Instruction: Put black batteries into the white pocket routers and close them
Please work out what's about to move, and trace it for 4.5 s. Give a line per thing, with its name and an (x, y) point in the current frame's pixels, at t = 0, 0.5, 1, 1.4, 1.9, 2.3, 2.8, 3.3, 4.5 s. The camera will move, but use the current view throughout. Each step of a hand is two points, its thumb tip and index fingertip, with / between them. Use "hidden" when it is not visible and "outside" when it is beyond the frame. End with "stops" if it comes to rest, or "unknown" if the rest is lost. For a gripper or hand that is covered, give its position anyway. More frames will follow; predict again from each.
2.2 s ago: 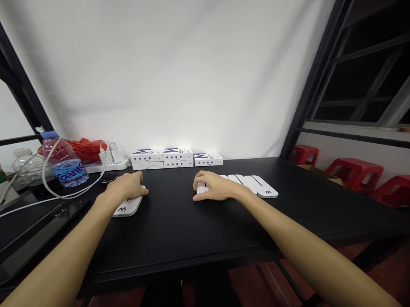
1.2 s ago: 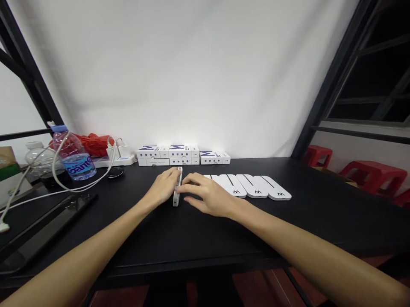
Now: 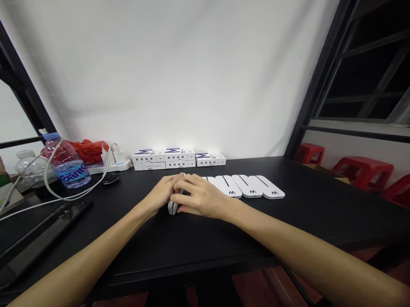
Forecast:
white pocket router: (175, 200) (178, 202) (183, 195) (182, 193) (173, 191) (171, 190) (179, 192) (174, 190) (179, 195)
white router back cover: hidden (175, 201) (181, 194) (182, 192) (194, 189) (211, 187) (202, 185) stops
black battery: hidden hidden hidden hidden (175, 188) (172, 187) (180, 191) (184, 190) (190, 178)
left hand: (185, 177)/(188, 187) (189, 180)/(189, 190) (189, 173)/(196, 184) (189, 176)/(195, 184) (177, 167)/(185, 173) (173, 168)/(182, 172) (178, 168)/(191, 172) (174, 167)/(182, 170) (180, 169)/(190, 175)
right hand: (178, 207)/(175, 202) (183, 197)/(183, 191) (191, 187)/(196, 179) (190, 189)/(192, 180) (210, 179)/(206, 184) (226, 176)/(216, 180) (188, 186)/(187, 181) (184, 190)/(186, 184) (197, 177)/(195, 168)

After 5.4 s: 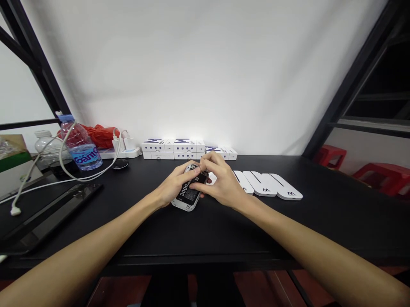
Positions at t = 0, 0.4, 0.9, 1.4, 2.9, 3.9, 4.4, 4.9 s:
white pocket router: (188, 188) (190, 185) (182, 178) (182, 180) (191, 182) (199, 175) (197, 169) (195, 183)
white router back cover: (212, 178) (212, 178) (215, 180) (218, 179) (191, 180) (198, 174) (195, 168) hidden
black battery: (191, 187) (192, 183) (183, 177) (183, 178) hidden hidden hidden hidden
left hand: (202, 168)/(208, 169) (200, 167)/(203, 165) (188, 161)/(188, 163) (186, 157)/(190, 163) (200, 165)/(199, 166) (195, 162)/(199, 172) (187, 155)/(188, 175) (194, 162)/(199, 169)
right hand: (191, 184)/(197, 176) (197, 177)/(202, 164) (202, 181)/(215, 184) (216, 168)/(210, 160) (200, 175)/(201, 164) (208, 156)/(209, 166) (188, 180)/(206, 202) (190, 192)/(211, 193)

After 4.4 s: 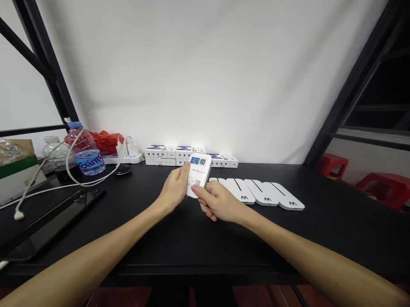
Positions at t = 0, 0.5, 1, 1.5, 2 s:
white pocket router: (199, 177) (197, 190) (196, 191) (191, 193) (191, 198)
left hand: (190, 163)/(191, 182) (197, 170)/(201, 177) (191, 169)/(198, 171) (193, 173)/(194, 177) (192, 180)/(200, 171)
right hand: (190, 187)/(208, 210) (192, 200)/(213, 201) (200, 195)/(200, 177) (194, 203)/(196, 193) (191, 214)/(191, 198)

